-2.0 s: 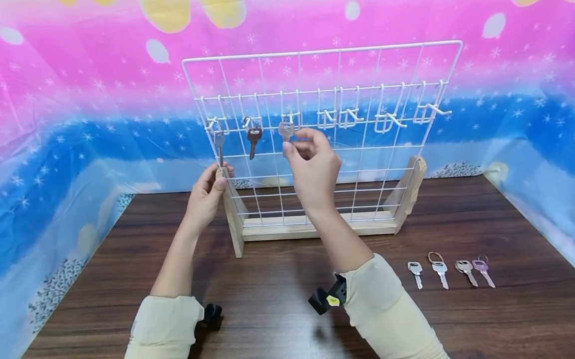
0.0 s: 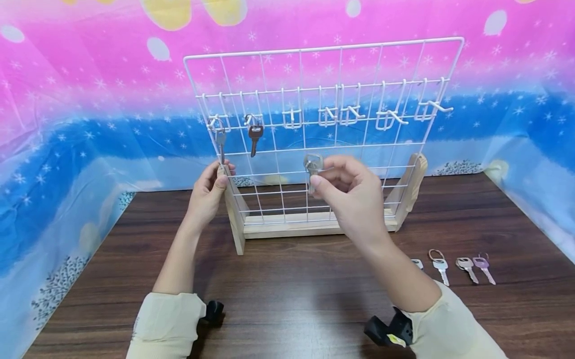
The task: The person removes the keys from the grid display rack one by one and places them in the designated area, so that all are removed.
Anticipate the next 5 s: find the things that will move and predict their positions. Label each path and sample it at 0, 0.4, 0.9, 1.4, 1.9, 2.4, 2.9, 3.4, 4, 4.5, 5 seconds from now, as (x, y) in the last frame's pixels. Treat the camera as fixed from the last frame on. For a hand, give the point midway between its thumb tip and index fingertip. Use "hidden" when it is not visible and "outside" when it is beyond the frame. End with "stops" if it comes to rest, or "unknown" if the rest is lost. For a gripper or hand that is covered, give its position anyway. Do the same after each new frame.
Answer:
silver key with small ring: (314, 169) (334, 207) (371, 235) (397, 249) (398, 265) (391, 270) stops
right hand: (309, 174) (331, 211) (366, 235) (389, 247) (387, 262) (382, 268) (383, 269) (383, 268) (381, 248) (354, 213) (307, 182)

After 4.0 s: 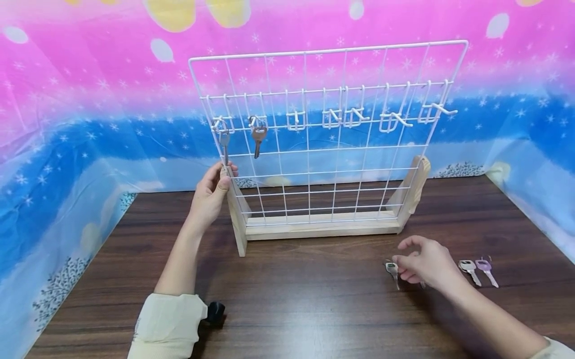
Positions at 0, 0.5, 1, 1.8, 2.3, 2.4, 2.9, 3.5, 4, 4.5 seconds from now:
silver key with broad head and ring: (259, 139) (259, 139) (259, 139) (259, 139) (257, 142) (257, 144) (255, 144) (259, 153) (282, 180) (305, 207)
right hand: (383, 250) (357, 215) (310, 184) (256, 151) (255, 144) (254, 145) (253, 149) (259, 156) (280, 183) (300, 208)

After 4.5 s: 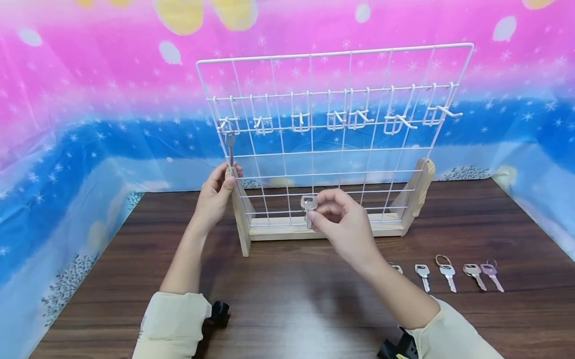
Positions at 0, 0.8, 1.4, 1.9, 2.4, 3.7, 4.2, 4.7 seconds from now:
silver key with broad head and ring: (309, 207) (342, 236) (369, 257) (369, 275) (373, 275) (369, 281) stops
right hand: (304, 208) (338, 234) (363, 253) (361, 271) (365, 271) (350, 236) (293, 202) (247, 173)

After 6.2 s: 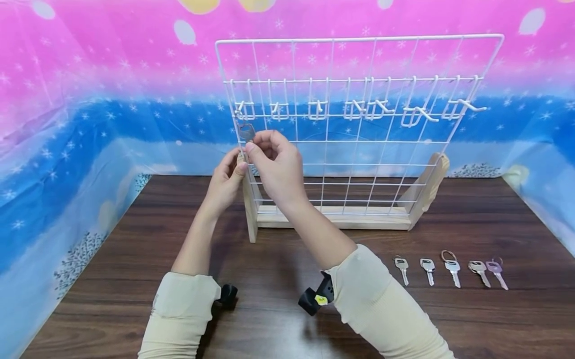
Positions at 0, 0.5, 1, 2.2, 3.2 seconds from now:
silver key with ring: (247, 137) (241, 134) (262, 146) (332, 222) (349, 266)
right hand: (247, 146) (241, 145) (259, 157) (327, 221) (340, 259)

